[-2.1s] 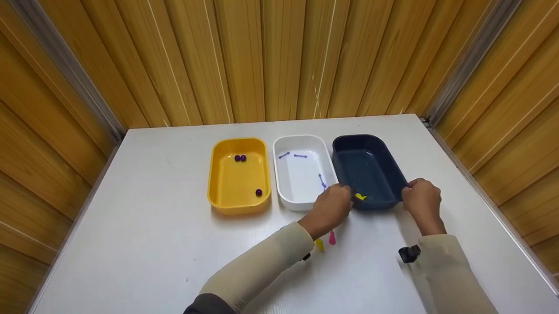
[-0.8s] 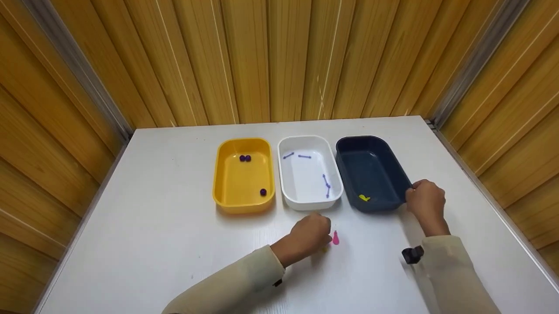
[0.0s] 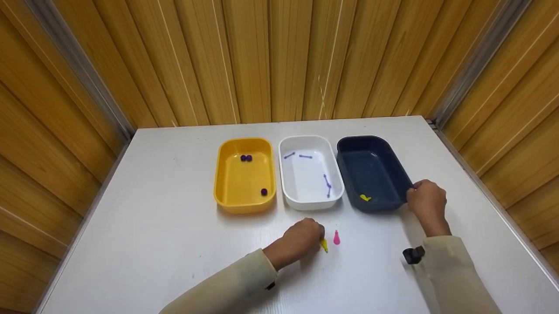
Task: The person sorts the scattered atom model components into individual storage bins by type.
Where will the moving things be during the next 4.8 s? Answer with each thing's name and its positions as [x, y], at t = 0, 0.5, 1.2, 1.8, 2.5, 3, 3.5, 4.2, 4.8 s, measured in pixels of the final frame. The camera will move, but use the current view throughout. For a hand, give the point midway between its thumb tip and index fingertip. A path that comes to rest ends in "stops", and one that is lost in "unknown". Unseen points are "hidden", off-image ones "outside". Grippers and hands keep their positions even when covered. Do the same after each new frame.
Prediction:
yellow teardrop-shaped model piece: [324, 245] [325, 248] [326, 249] [327, 247] [329, 245] [334, 235] [341, 227] [352, 214] [359, 203]
left hand: [323, 246] [327, 246] [329, 244] [330, 244] [328, 242] [334, 234] [341, 229] [352, 217] [358, 206]

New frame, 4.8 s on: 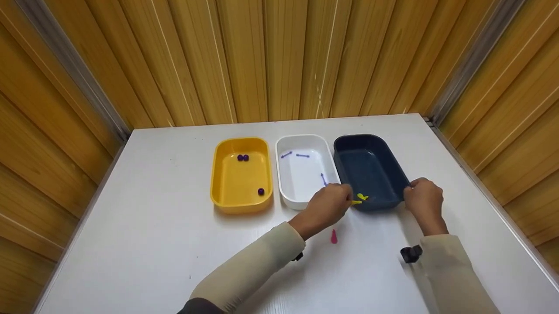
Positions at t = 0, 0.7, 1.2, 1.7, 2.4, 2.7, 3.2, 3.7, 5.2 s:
yellow teardrop-shaped model piece: [355, 202] [358, 193] [360, 192] [379, 197] stops
left hand: [355, 205] [359, 194] [361, 193] [360, 194] [354, 209] [349, 217] [342, 232] stops

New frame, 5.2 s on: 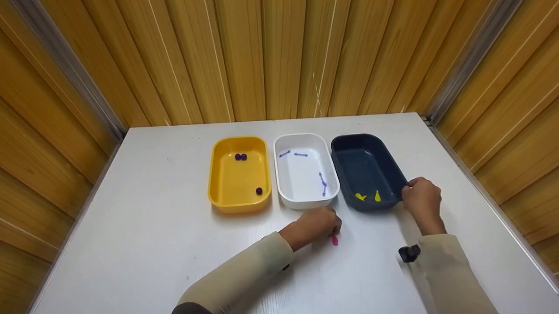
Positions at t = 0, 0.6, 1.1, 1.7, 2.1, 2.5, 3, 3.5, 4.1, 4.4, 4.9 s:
pink teardrop-shaped model piece: [335, 240] [339, 233] [343, 227] [352, 212] [355, 207] [358, 200] stops
left hand: [340, 234] [338, 235] [342, 230] [350, 215] [353, 209] [359, 203] [360, 200] [362, 197] [359, 196] [355, 197] [344, 195]

